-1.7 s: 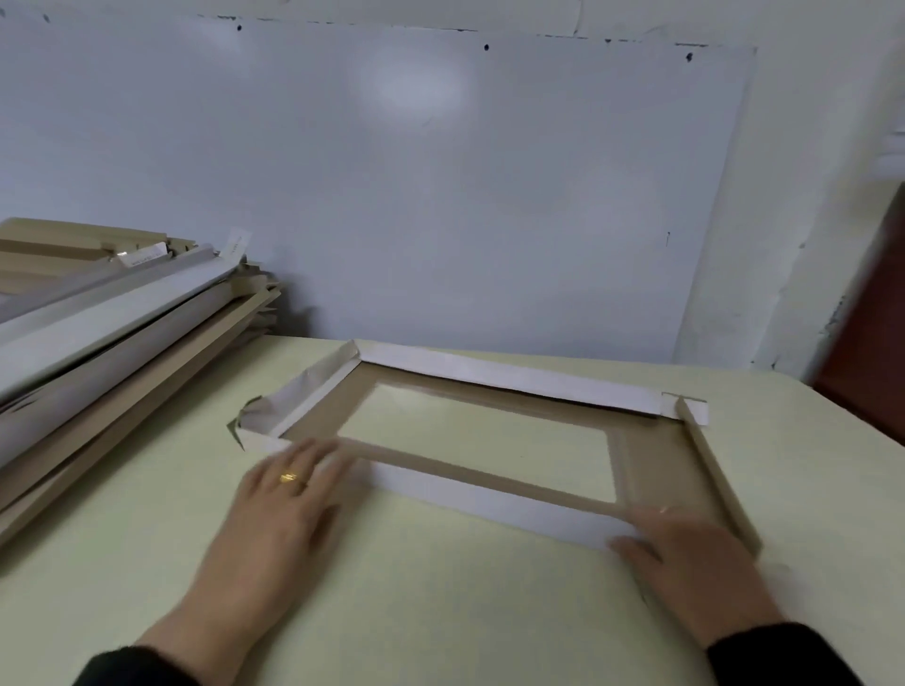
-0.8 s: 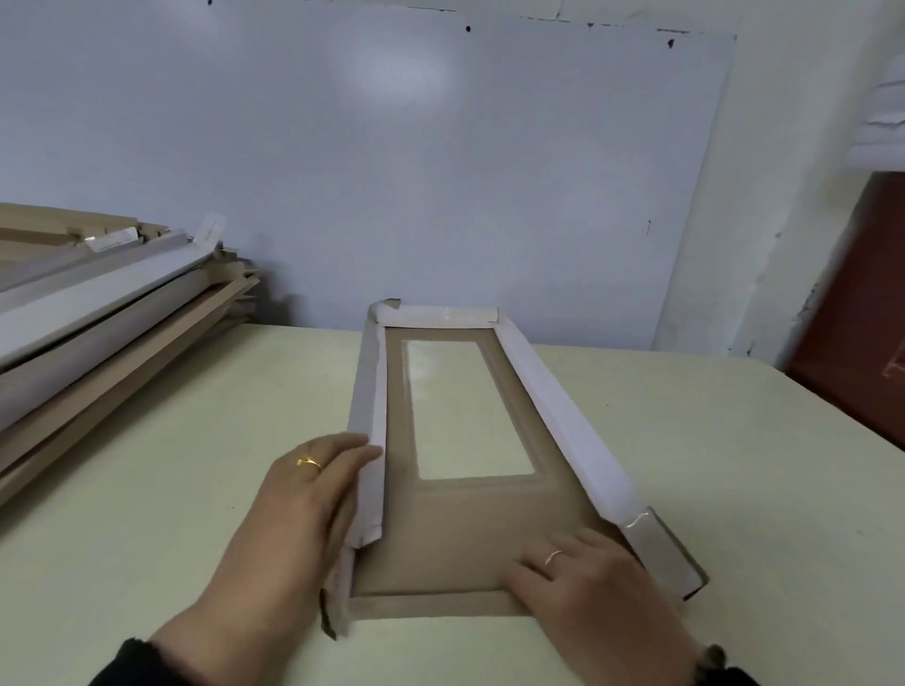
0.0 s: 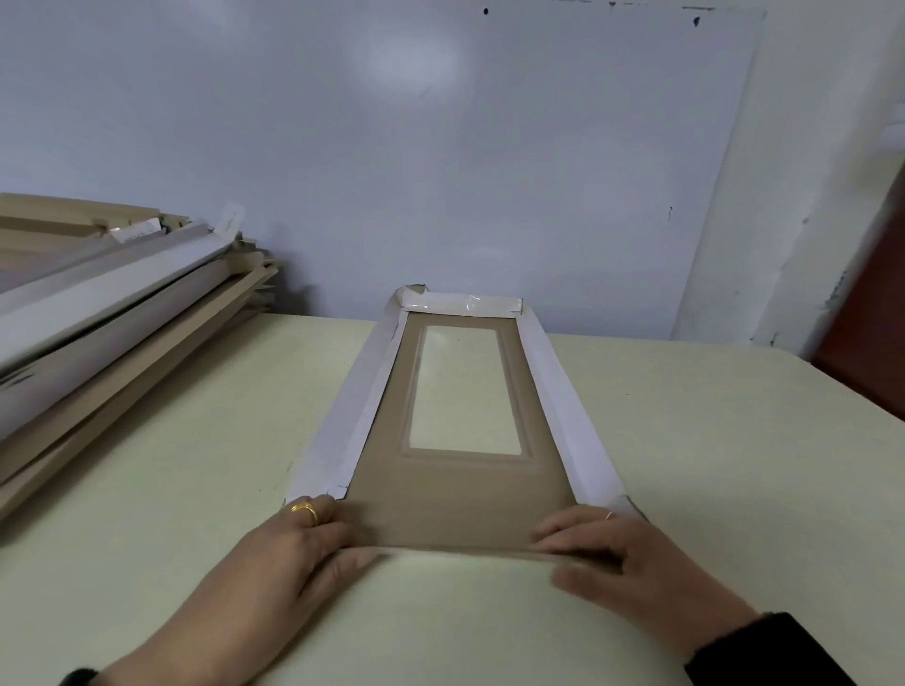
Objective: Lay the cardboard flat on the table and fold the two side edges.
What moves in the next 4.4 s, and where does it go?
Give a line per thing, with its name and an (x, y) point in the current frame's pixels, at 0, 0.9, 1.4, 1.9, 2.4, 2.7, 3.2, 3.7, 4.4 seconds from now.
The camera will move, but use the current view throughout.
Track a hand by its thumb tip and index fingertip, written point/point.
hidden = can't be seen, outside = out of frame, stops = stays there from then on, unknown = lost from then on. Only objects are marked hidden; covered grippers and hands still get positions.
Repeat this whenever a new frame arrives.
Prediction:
white-edged cardboard box lid with window: (464, 407) (456, 415) stops
left hand: (360, 568)/(382, 541) (442, 566)/(450, 576) (420, 549)/(419, 518) (441, 514)/(397, 500) (428, 500)/(414, 448) (430, 522)/(409, 552) (382, 466)/(397, 470) (298, 538)/(314, 535) (309, 504)/(368, 469)
right hand: (537, 571)/(526, 564) (476, 547)/(456, 504) (510, 545)/(500, 528) (508, 522)/(509, 510) (482, 507)/(475, 451) (471, 570)/(509, 550) (469, 561)/(498, 543) (530, 603)/(507, 595) (647, 544)/(585, 512)

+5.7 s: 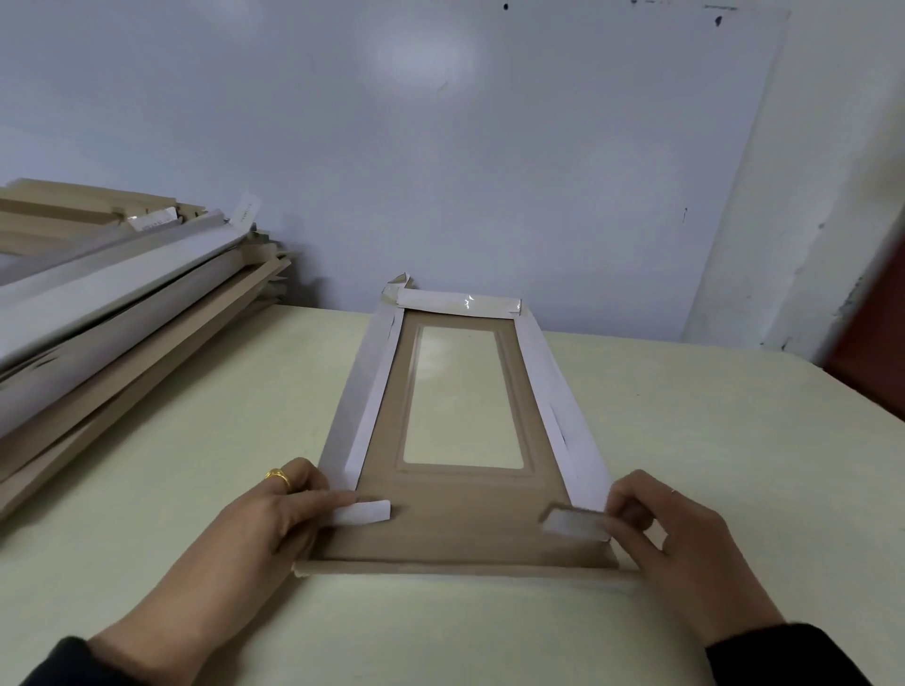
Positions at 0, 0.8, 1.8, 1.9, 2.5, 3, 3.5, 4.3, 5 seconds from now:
white-edged cardboard box lid with window: (462, 412) (455, 405) (448, 407) (448, 405) (440, 418) (437, 419) (437, 420) (452, 408) (458, 411)
left hand: (316, 502)/(377, 499) (305, 559)/(372, 485) (338, 485)/(358, 504) (362, 488)/(363, 505) (446, 534)/(414, 558) (441, 537)/(400, 562) (440, 534)/(402, 560) (394, 516)/(364, 524) (363, 507)/(366, 516)
right hand: (600, 522)/(602, 516) (589, 548)/(574, 509) (555, 521)/(561, 509) (551, 525)/(563, 515) (489, 539)/(508, 558) (513, 574)/(504, 527) (517, 505)/(559, 534) (564, 529)/(578, 529) (538, 537)/(575, 546)

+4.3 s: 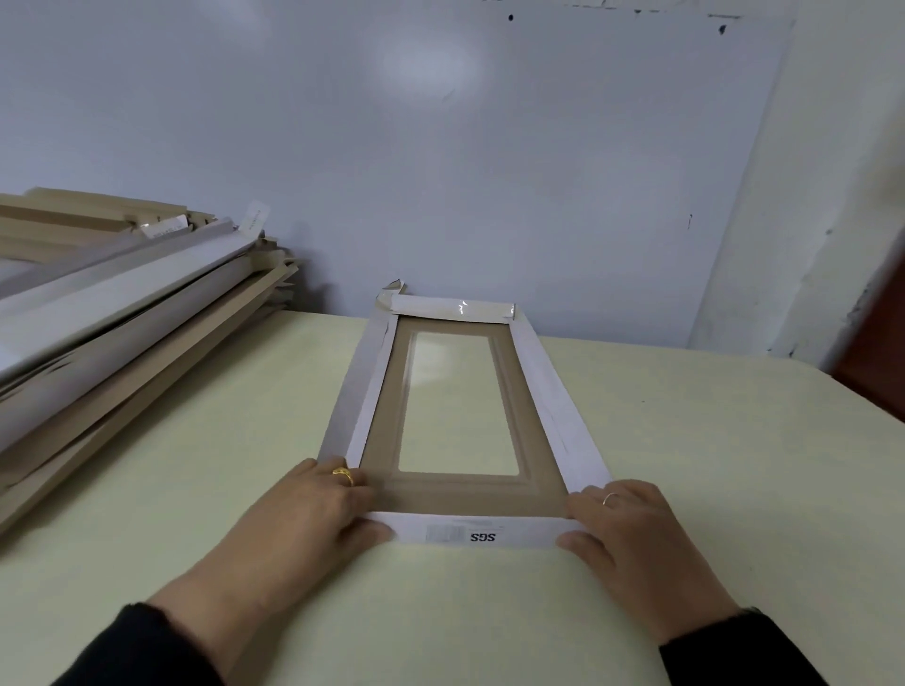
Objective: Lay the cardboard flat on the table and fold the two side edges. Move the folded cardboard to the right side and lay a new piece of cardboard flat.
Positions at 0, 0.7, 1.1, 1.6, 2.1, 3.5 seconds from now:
white-edged cardboard box lid with window: (457, 414) (462, 417) (479, 415) (522, 404) hidden (810, 404)
left hand: (398, 522)/(368, 529) (368, 512)/(370, 522) (382, 506)/(368, 489) (449, 523)/(475, 467) unknown
right hand: (568, 537)/(582, 537) (542, 544)/(579, 553) (564, 532)/(598, 546) (458, 540)/(501, 526) unknown

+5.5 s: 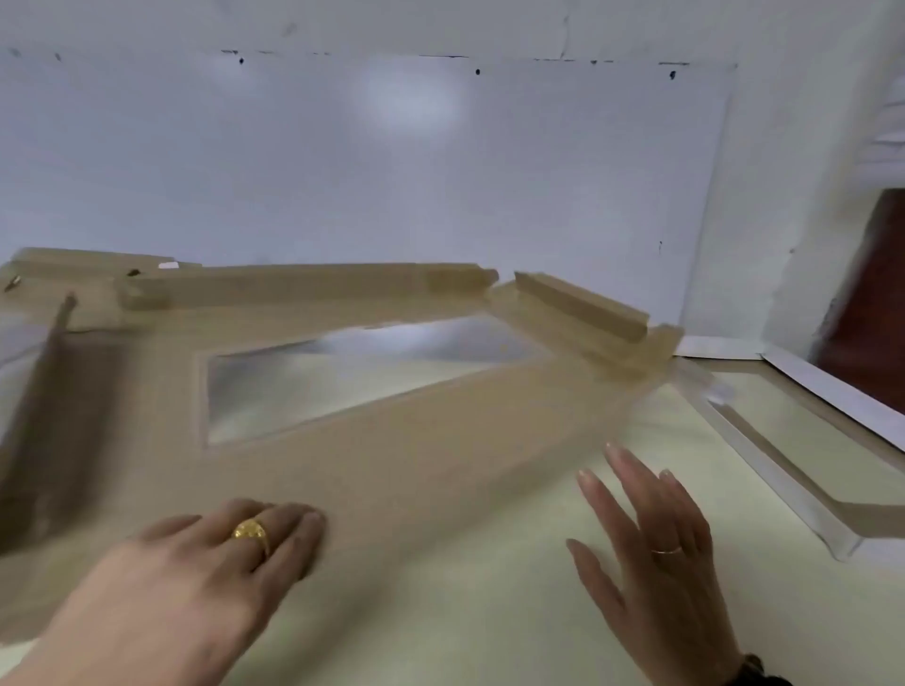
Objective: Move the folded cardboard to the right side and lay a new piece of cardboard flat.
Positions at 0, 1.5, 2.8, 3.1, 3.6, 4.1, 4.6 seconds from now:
brown cardboard box blank with window: hidden (434, 448) (436, 455) (439, 456) (438, 454) (437, 457) (438, 471)

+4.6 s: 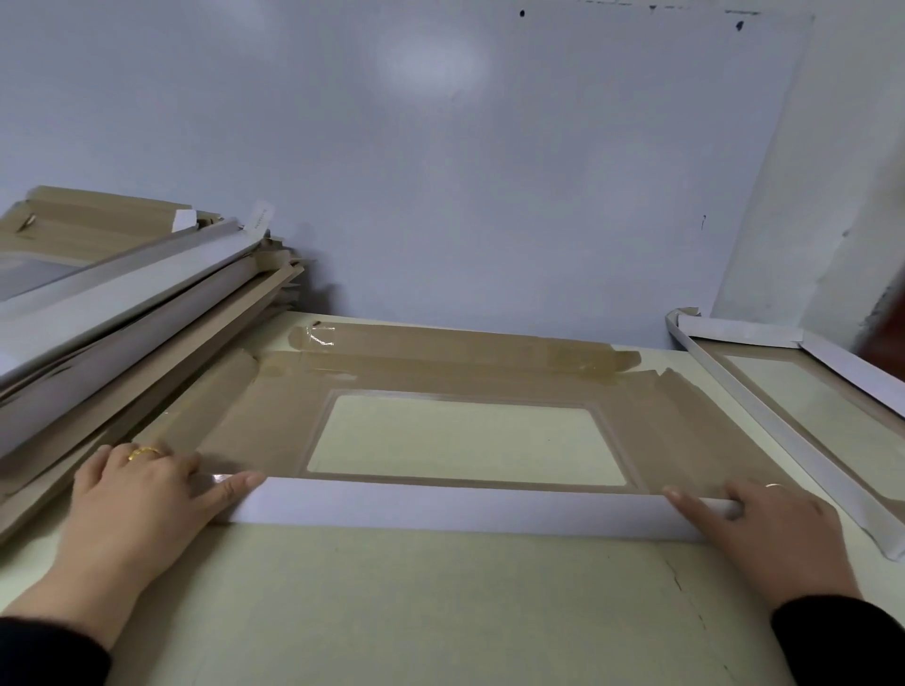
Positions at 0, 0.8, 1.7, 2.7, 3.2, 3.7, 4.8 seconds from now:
brown cardboard box blank with window: (465, 440) (467, 440) (461, 441) (495, 440) (479, 427) (465, 415) (461, 412)
left hand: (251, 480)/(191, 508) (417, 479)/(411, 430) (257, 463)/(252, 441) (362, 454)/(391, 439) unknown
right hand: (672, 493)/(733, 536) (498, 507)/(487, 452) (609, 515)/(603, 478) (551, 531)/(570, 497) unknown

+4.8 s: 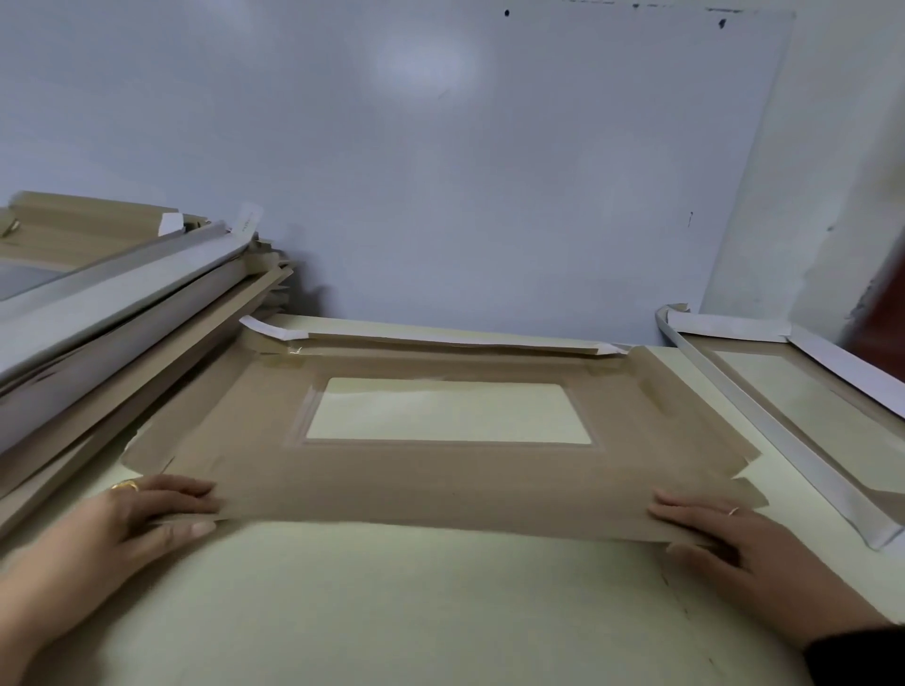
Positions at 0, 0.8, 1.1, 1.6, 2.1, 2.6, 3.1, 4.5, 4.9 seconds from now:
brown cardboard box blank with window: (448, 412) (453, 424) (452, 424) (452, 424) (450, 441) (452, 441) (449, 441) (444, 420) (434, 414)
left hand: (194, 542)/(209, 516) (352, 515)/(365, 472) (411, 537)/(427, 472) (233, 548)/(250, 506) (235, 485)/(210, 496) (241, 490)/(250, 483) (385, 485)/(380, 434) (447, 576)/(454, 524) (348, 480)/(399, 449)
right hand: (666, 554)/(636, 502) (573, 536)/(558, 493) (492, 534)/(469, 477) (666, 541)/(652, 500) (681, 496)/(735, 521) (675, 493)/(707, 508) (618, 502)/(578, 467) (494, 544)/(484, 514) outside/(499, 558)

